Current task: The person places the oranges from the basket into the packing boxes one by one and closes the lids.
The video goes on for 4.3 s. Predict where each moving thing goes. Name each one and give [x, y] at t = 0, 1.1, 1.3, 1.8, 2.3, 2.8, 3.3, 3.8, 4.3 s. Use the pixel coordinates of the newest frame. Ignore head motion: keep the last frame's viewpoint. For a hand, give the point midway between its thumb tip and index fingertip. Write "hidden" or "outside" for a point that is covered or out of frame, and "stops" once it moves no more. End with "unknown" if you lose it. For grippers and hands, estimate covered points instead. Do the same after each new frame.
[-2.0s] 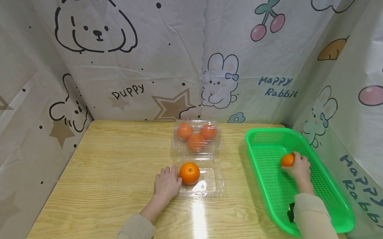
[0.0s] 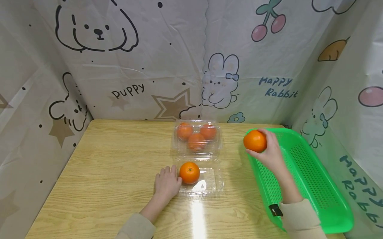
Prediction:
orange: [255, 141] [224, 159] [221, 163] [216, 170] [213, 173] [209, 175] [208, 177] stops
right hand: [246, 140] [217, 157] [214, 161] [209, 167] [205, 171] [202, 173] [201, 175] stops

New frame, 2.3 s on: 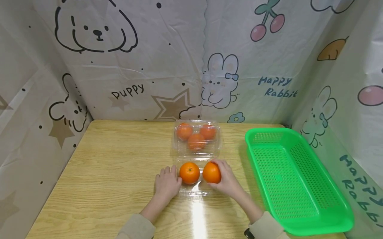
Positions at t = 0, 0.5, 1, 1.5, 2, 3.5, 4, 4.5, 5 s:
orange: [212, 173] [209, 175] [208, 177] [208, 177] [207, 178] stops
right hand: [205, 171] [202, 173] [200, 175] [200, 176] [199, 176] [206, 153] [215, 136] [214, 128] [211, 124]

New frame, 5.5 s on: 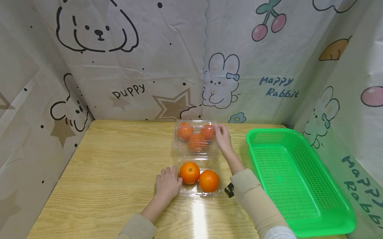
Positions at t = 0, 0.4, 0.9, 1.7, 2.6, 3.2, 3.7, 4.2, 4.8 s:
left hand: [175, 170] [175, 171] [175, 170] [175, 170] [171, 163] [174, 151] [177, 155] [179, 161] [180, 169]
right hand: [211, 125] [211, 126] [211, 128] [213, 137] [214, 145] [214, 152] [215, 160] [213, 165] [212, 173]

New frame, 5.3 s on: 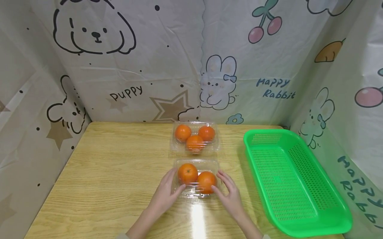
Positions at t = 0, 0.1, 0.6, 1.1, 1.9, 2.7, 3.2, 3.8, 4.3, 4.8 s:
left hand: [177, 174] [177, 175] [178, 177] [174, 178] [172, 186] [173, 188] [173, 189] [173, 188] [173, 181] [180, 181]
right hand: [209, 178] [209, 179] [209, 182] [212, 183] [215, 186] [214, 187] [215, 187] [215, 185] [214, 179] [207, 181]

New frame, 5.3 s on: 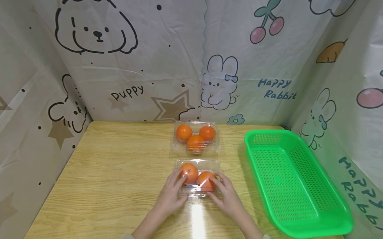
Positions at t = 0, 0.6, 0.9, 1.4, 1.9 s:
orange: [207, 181] [207, 177] [207, 174] stops
clear plastic clamshell box: [198, 178] [198, 174] [198, 172] stops
left hand: [184, 182] [185, 178] [185, 176] [184, 173] [184, 172]
right hand: [204, 183] [204, 178] [204, 176] [204, 174] [203, 173]

